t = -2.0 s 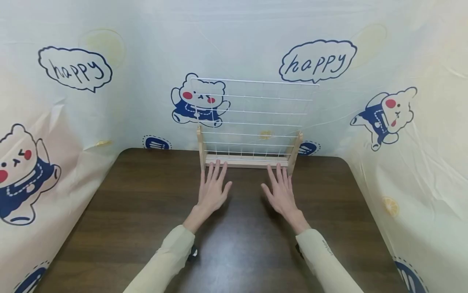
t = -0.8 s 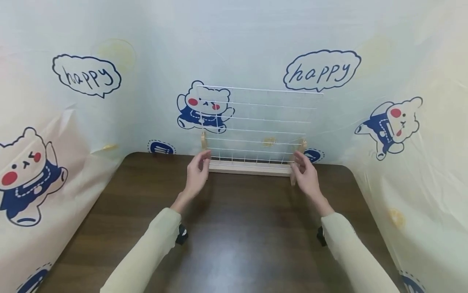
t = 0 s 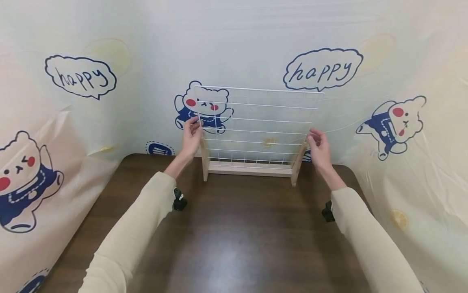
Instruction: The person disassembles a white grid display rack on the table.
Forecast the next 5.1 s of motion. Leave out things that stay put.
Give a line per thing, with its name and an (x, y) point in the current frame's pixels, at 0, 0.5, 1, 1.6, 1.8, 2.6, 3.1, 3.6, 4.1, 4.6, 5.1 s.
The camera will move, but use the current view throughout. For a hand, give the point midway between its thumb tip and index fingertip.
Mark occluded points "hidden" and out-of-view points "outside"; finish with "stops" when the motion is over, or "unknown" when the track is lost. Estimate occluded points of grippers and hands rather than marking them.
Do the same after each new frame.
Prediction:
white wire grid panel: (254, 130) (254, 130) (254, 129) (254, 129) (254, 129) (255, 128) (254, 126) (254, 125) (253, 123) (253, 120) (253, 116)
left hand: (192, 122) (196, 116) (197, 117) (197, 117) (197, 117) (197, 114) (196, 114) (195, 114) (195, 111) (194, 108) (193, 104)
right hand: (304, 132) (299, 124) (300, 123) (300, 122) (300, 122) (302, 123) (303, 121) (304, 118) (305, 116) (307, 113) (308, 108)

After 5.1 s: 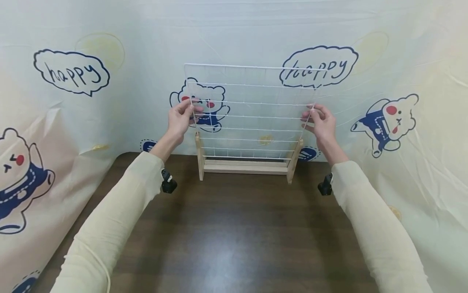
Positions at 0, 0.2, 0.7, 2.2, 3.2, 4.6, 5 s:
white wire grid panel: (249, 114) (250, 113) (251, 110) (251, 105) (252, 96) (256, 82) (256, 81)
left hand: (188, 101) (188, 100) (188, 97) (185, 91) (183, 81) (179, 65) (178, 64)
right hand: (304, 106) (304, 105) (305, 102) (307, 95) (311, 86) (321, 72) (324, 71)

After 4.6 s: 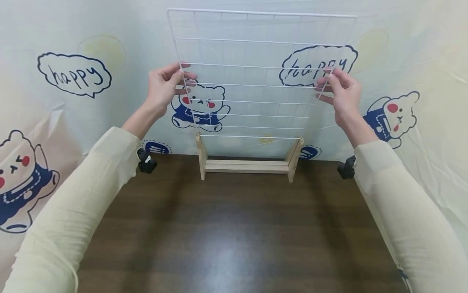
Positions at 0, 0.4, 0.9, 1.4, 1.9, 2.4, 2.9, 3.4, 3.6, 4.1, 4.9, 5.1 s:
white wire grid panel: (255, 82) (256, 81) (256, 86) (253, 92) (252, 102) (251, 114) (251, 129) (251, 141) (251, 145) (249, 156) (249, 171) (247, 177)
left hand: (179, 66) (178, 65) (180, 70) (175, 76) (175, 87) (180, 98) (183, 112) (186, 124) (187, 127) (185, 135) (187, 151) (187, 155)
right hand: (320, 71) (324, 70) (323, 74) (319, 81) (314, 91) (311, 104) (309, 116) (305, 128) (305, 131) (301, 139) (298, 153) (298, 157)

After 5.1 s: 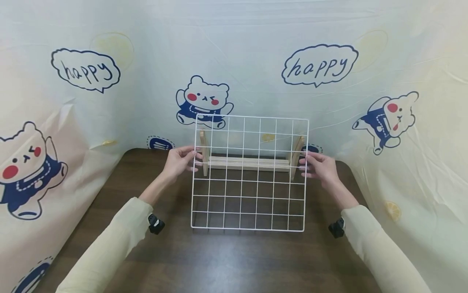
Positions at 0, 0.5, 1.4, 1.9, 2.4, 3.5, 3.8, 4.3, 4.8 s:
white wire grid panel: (249, 173) (250, 183) (249, 200) (249, 207) (250, 213) (248, 223) (248, 224) (248, 226) (247, 228)
left hand: (191, 150) (192, 159) (193, 176) (194, 183) (194, 188) (194, 198) (194, 200) (194, 203) (193, 205)
right hand: (299, 154) (297, 165) (295, 182) (294, 188) (293, 195) (289, 205) (289, 206) (289, 209) (289, 210)

